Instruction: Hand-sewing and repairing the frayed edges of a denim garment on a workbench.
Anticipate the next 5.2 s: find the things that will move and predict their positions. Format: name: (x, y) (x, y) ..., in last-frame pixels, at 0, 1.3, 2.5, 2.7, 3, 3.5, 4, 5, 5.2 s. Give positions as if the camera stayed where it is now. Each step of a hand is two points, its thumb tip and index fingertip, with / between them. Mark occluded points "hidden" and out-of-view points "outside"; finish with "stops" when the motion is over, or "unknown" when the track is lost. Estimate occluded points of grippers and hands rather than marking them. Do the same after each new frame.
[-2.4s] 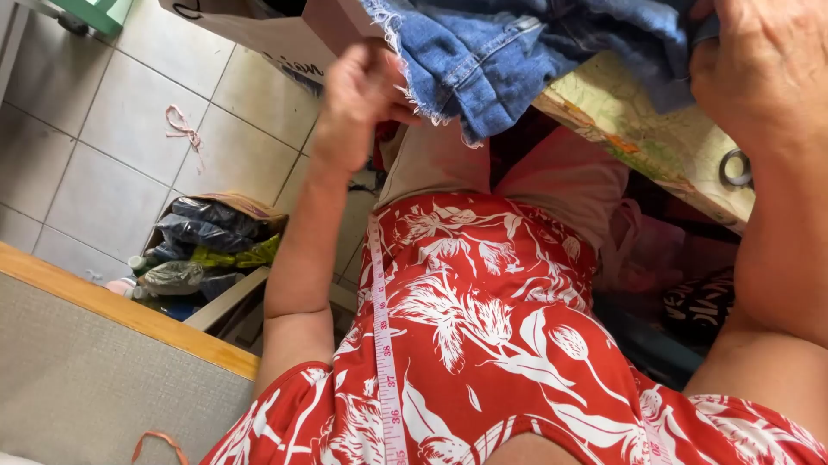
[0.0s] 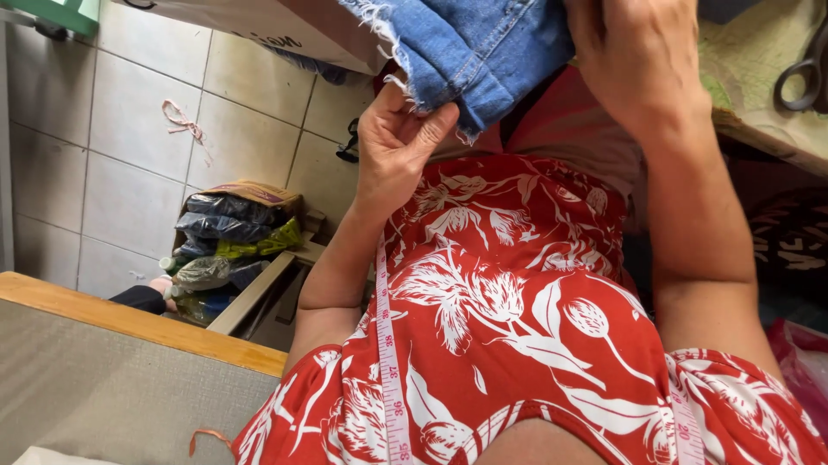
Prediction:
frayed blue denim garment: (472, 52) (491, 57) (497, 65) (494, 55) (507, 58) (486, 61) (539, 57) (522, 39) (519, 36)
left hand: (453, 114)/(438, 107) (496, 99)/(497, 79) (514, 90)/(511, 83) (501, 78)/(491, 69) (471, 43)/(480, 36) (483, 81)/(475, 72) (521, 33)/(498, 59) unknown
right hand: outside/(600, 11) (517, 107)/(539, 103) (558, 77)/(564, 84) (528, 100)/(539, 116) (567, 124)/(566, 108) (484, 112)/(510, 93) (581, 56)/(586, 71) (535, 183)/(542, 184) (562, 116)/(584, 80)

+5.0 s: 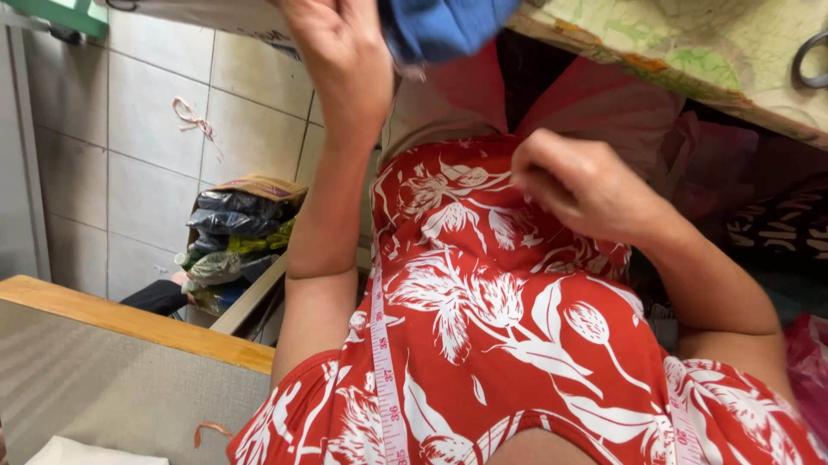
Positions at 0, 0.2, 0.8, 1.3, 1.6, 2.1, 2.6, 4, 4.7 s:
frayed blue denim garment: (479, 27) (475, 24) outside outside outside outside (527, 3) (502, 9) (504, 9)
right hand: (520, 179)/(526, 180) (534, 109)/(556, 69) outside unknown

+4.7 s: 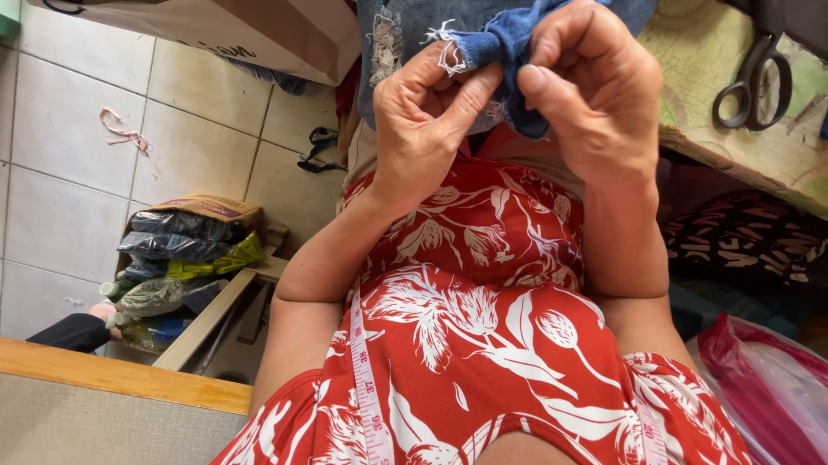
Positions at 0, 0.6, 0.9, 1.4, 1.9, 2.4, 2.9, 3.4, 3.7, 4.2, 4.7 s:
frayed blue denim garment: (507, 41) (524, 45) (537, 44) (548, 51) (551, 47) (555, 52) (510, 28) (540, 48) (548, 40) (558, 30) (549, 44)
left hand: (500, 71)/(504, 60) (511, 63)/(508, 62) (503, 60)/(489, 71) (522, 75)/(514, 78) (532, 78)/(521, 83) outside (503, 60)/(505, 52) (531, 43)/(534, 31) (539, 27)/(541, 17) (542, 40)/(539, 41) (537, 31)/(533, 31)
right hand: (523, 63)/(546, 60) (557, 65)/(583, 52) (550, 79)/(555, 85) (599, 53)/(603, 60) (588, 69)/(596, 62) (511, 199)/(509, 197) (514, 71)/(533, 56) (539, 57)/(564, 42) (563, 51)/(576, 41) (563, 40)/(565, 52) (567, 48)/(571, 48)

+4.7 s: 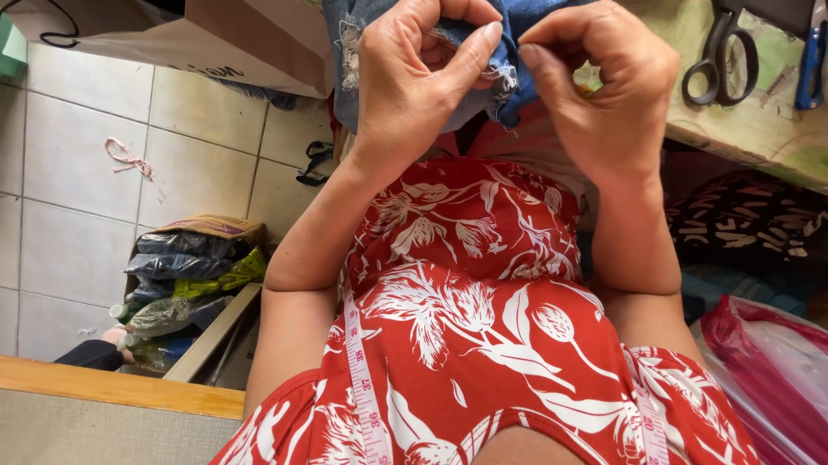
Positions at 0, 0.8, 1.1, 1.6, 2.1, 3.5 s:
frayed blue denim garment: (511, 39) (515, 44) (494, 47) (469, 43) (463, 46) (532, 48)
left hand: (496, 27)/(493, 27) (495, 40)/(502, 26) (474, 55)/(455, 24) (453, 66)/(442, 32) (462, 69)/(452, 43) (483, 51)/(509, 26)
right hand: (531, 42)/(534, 41) (551, 25)/(542, 28) (509, 53)/(521, 55) (474, 71)/(484, 74) (479, 80)/(495, 82) (561, 78)/(572, 60)

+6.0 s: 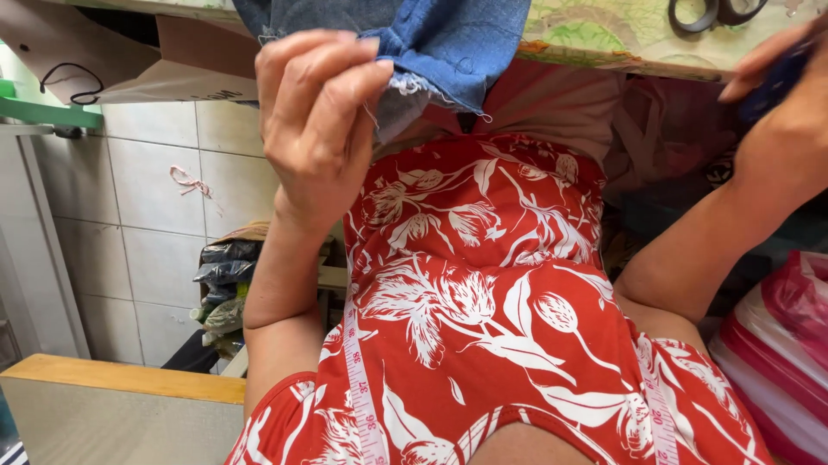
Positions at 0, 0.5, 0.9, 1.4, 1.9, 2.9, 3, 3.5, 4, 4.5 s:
frayed blue denim garment: (446, 45) (393, 51) (346, 58) (327, 51) (332, 55) (333, 52) (334, 52) (337, 49) (327, 50) (331, 53)
blue-handled thread snips: (779, 78) (446, 89) (397, 50) (384, 48) (384, 58) (393, 51) (393, 51) (389, 57) (388, 42) (383, 51)
left hand: (366, 68)/(387, 67) (367, 74)/(339, 68) (318, 67)/(303, 46) (316, 73)/(302, 56) (330, 76)/(310, 59) (331, 73)/(314, 55) (332, 71)/(314, 55) (334, 69)/(316, 56) (325, 72)/(301, 57) (330, 73)/(306, 54)
right hand: (803, 45)/(738, 52) (436, 93)/(437, 84) (386, 57)/(383, 48) (373, 53)/(378, 48) (384, 47)/(383, 51) (389, 51)/(390, 49) (388, 52)/(390, 49) (378, 55)/(387, 50) (386, 46)/(393, 42) (383, 50)/(389, 47)

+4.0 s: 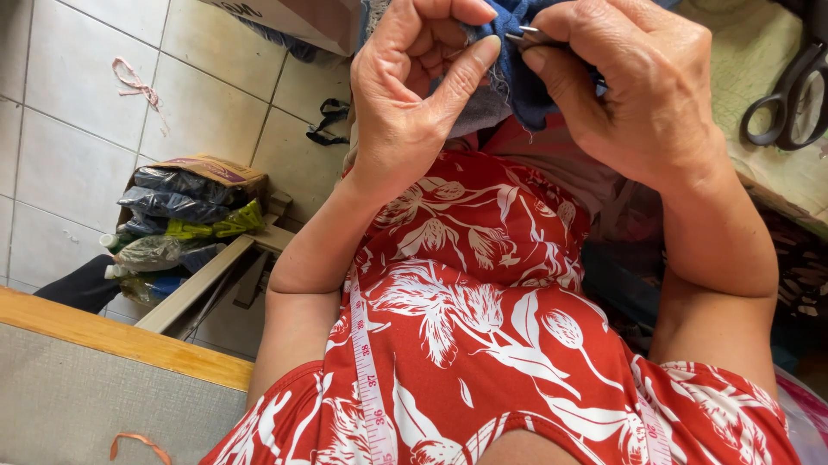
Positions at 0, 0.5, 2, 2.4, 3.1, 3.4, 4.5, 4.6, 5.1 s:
frayed blue denim garment: (511, 23) (511, 28) (540, 45) (535, 57) (579, 49) (586, 47) (579, 54) (581, 52) (596, 51)
blue-handled thread snips: (538, 39) (531, 45) (594, 101) (604, 69) (659, 101) (651, 103) (607, 120) (602, 95) (664, 123)
left hand: (492, 43)/(481, 19) (494, 47)/(487, 18) (520, 73)/(514, 53) (520, 81)/(534, 49) (553, 76)/(561, 76) (577, 84)/(570, 89) (582, 77)/(571, 99) stops
right hand: (534, 41)/(544, 40) (532, 44)/(539, 43) (525, 78)/(569, 69) (542, 78)/(588, 65) (613, 86)/(634, 76) (617, 85)/(642, 83) (571, 96)/(582, 115) (577, 94)/(586, 114) (593, 90)/(643, 66)

